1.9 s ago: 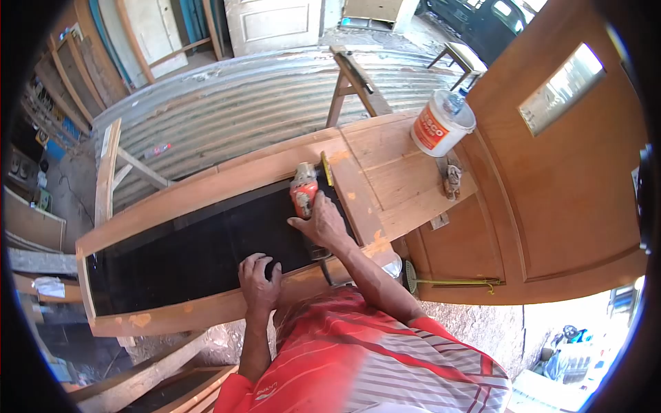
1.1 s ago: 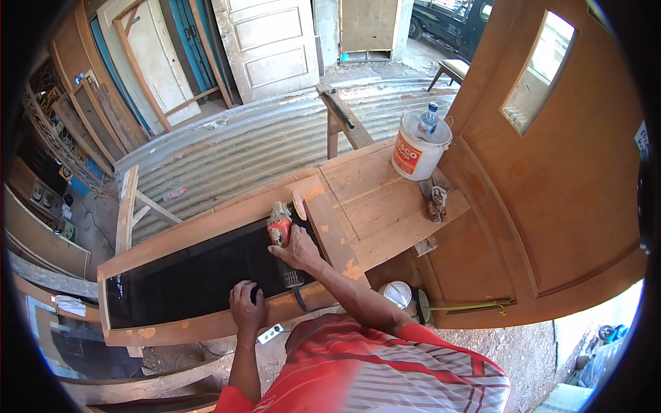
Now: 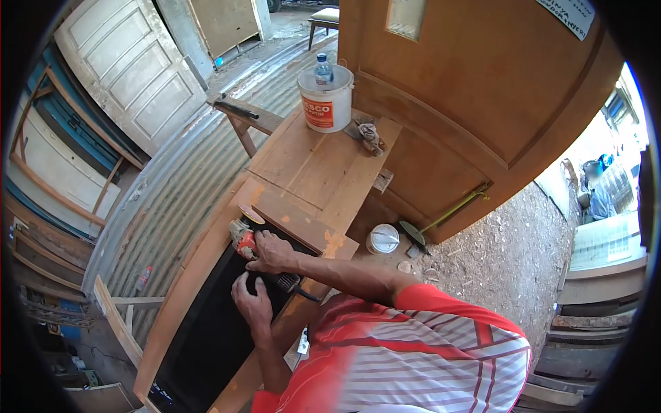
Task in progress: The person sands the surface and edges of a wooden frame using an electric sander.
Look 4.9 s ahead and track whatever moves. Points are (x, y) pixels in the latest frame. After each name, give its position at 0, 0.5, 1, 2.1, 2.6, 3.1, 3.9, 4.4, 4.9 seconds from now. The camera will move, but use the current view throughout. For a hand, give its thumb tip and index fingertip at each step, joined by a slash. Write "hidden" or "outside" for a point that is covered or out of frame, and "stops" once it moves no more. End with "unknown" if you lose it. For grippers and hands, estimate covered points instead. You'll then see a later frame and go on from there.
left hand: (257, 282)/(247, 275) (245, 265)/(242, 264) (245, 266)/(243, 264) (239, 261)/(242, 271) (240, 261)/(242, 269) (240, 261)/(242, 269) (235, 261)/(240, 269) (232, 254)/(232, 251) (313, 284)/(307, 269)

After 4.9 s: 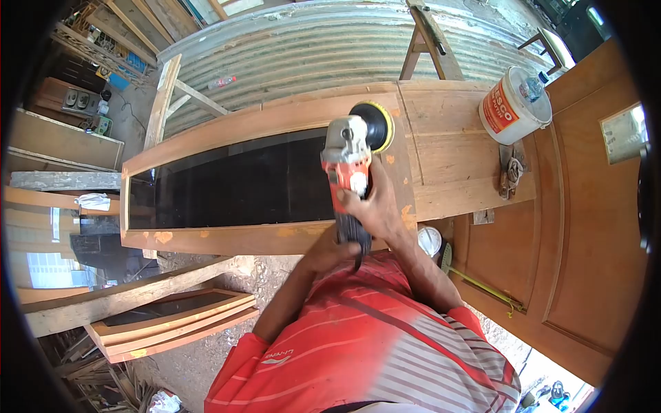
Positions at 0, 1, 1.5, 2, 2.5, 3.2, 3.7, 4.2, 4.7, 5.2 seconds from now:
orange and grey electric disc sander: (350, 173) (417, 219) (404, 254) (400, 269) (420, 256) (412, 260) (342, 269) (305, 264) (319, 265) (379, 267)
left hand: (358, 246)/(365, 223) (419, 269)/(417, 242) (408, 298)/(413, 280) (397, 283)/(411, 272) (430, 264)/(436, 259) (420, 269)/(426, 258) (346, 282)/(361, 276) (306, 274)/(326, 265) (317, 276)/(337, 267) (380, 279)/(393, 270)
right hand: (336, 193)/(351, 154) (435, 219)/(413, 205) (418, 241)/(401, 241) (395, 282)/(405, 262) (413, 268)/(421, 250) (404, 273)/(416, 256) (338, 286)/(353, 269) (310, 280)/(325, 264) (316, 280)/(334, 265) (370, 282)/(387, 266)

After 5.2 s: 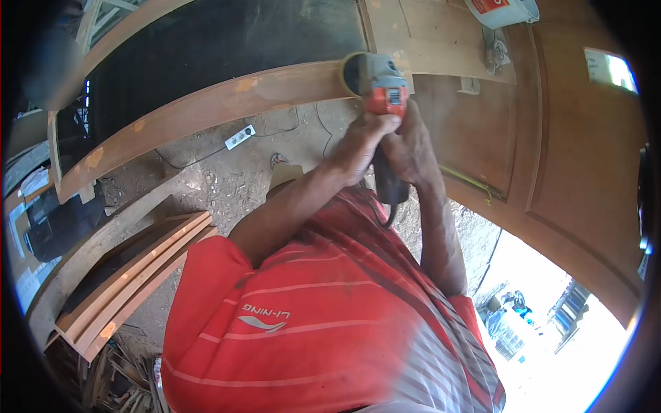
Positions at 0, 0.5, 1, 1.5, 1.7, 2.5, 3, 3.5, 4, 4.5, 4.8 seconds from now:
orange and grey electric disc sander: (385, 105) (430, 96) (407, 103) (274, 131) (273, 130) (365, 108) (178, 142) (279, 111) (321, 99) (185, 138) (180, 160)
left hand: (392, 118)/(400, 112) (441, 102)/(442, 93) (417, 115)/(423, 108) (275, 144)/(299, 132) (275, 144)/(298, 133) (372, 124)/(383, 107) (174, 152)/(197, 140) (273, 121)/(298, 113) (322, 110)/(344, 104) (181, 151)/(206, 138) (178, 174)/(199, 163)
right hand: (379, 123)/(392, 107) (423, 104)/(430, 92) (399, 118)/(409, 104) (274, 156)/(296, 128) (272, 154)/(294, 129) (357, 122)/(370, 111) (169, 164)/(194, 142) (268, 130)/(294, 114) (304, 115)/(328, 104) (173, 159)/(203, 140) (175, 185)/(199, 160)

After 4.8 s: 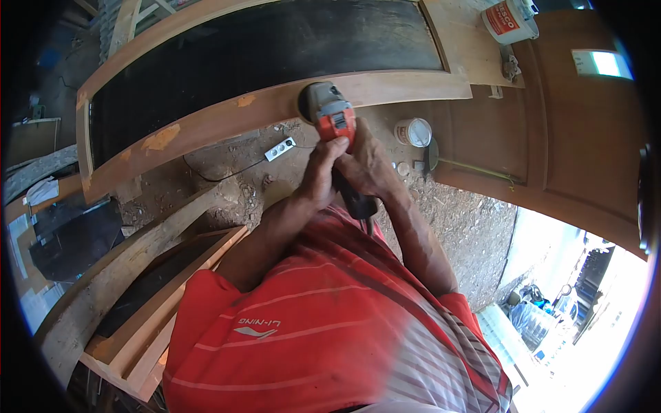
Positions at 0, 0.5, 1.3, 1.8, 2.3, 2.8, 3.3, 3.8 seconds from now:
orange and grey electric disc sander: (336, 127) (395, 117) (440, 105) (440, 94) (428, 94) (454, 112) (265, 125) (263, 120)
left hand: (338, 139)/(353, 133) (385, 119)/(398, 122) (446, 110)/(447, 110) (447, 96)/(449, 98) (435, 100)/(437, 100) (465, 122)/(464, 117) (262, 132)/(284, 125) (260, 130)/(281, 122)
right hand: (334, 149)/(350, 132) (395, 141)/(405, 132) (437, 112)/(440, 111) (439, 99)/(442, 98) (427, 106)/(432, 102) (452, 123)/(450, 116) (260, 144)/(281, 126) (254, 142)/(274, 125)

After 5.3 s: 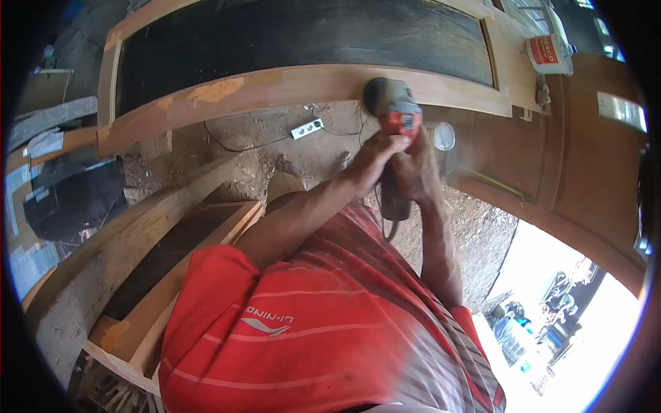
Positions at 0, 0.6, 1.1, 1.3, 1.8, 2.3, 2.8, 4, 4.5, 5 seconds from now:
orange and grey electric disc sander: (399, 127) (442, 118) (469, 111) (416, 99) (392, 95) (508, 117) (529, 135) (529, 65) (511, 24) (513, 29)
left hand: (402, 137)/(411, 133) (446, 124)/(450, 122) (478, 116)/(477, 115) (423, 104)/(430, 104) (390, 102)/(403, 99) (514, 122)/(514, 121) (535, 140)/(532, 138) (539, 72)/(535, 68) (526, 31)/(521, 28) (526, 34)/(519, 29)
right hand: (389, 143)/(399, 127) (438, 128)/(446, 119) (464, 120)/(467, 114) (411, 113)/(423, 108) (390, 113)/(404, 108) (507, 125)/(505, 121) (524, 140)/(523, 135) (530, 75)/(525, 67) (510, 30)/(504, 26) (515, 37)/(508, 30)

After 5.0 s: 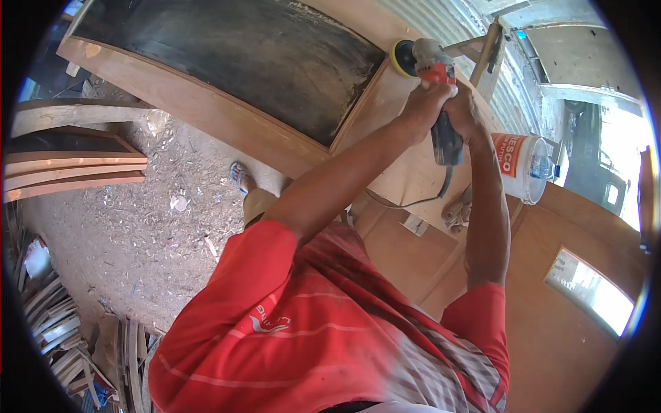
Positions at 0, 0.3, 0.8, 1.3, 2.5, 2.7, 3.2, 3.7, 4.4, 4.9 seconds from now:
orange and grey electric disc sander: (437, 78) (440, 87) (426, 99) (402, 142) (383, 206) (390, 210) (444, 101) (450, 67) (434, 128) (384, 206)
left hand: (453, 88)/(451, 84) (455, 96)/(455, 92) (440, 112)/(442, 103) (418, 152)/(420, 138) (395, 228)/(400, 207) (406, 227)/(411, 213) (460, 114)/(461, 110) (466, 78)/(467, 73) (450, 141)/(452, 131) (397, 226)/(401, 204)
right hand: (433, 92)/(432, 82) (436, 101)/(436, 89) (421, 113)/(423, 100) (399, 160)/(401, 134) (373, 227)/(379, 205) (381, 228)/(388, 204) (439, 118)/(439, 103) (448, 82)/(447, 72) (427, 147)/(430, 129) (375, 227)/(383, 200)

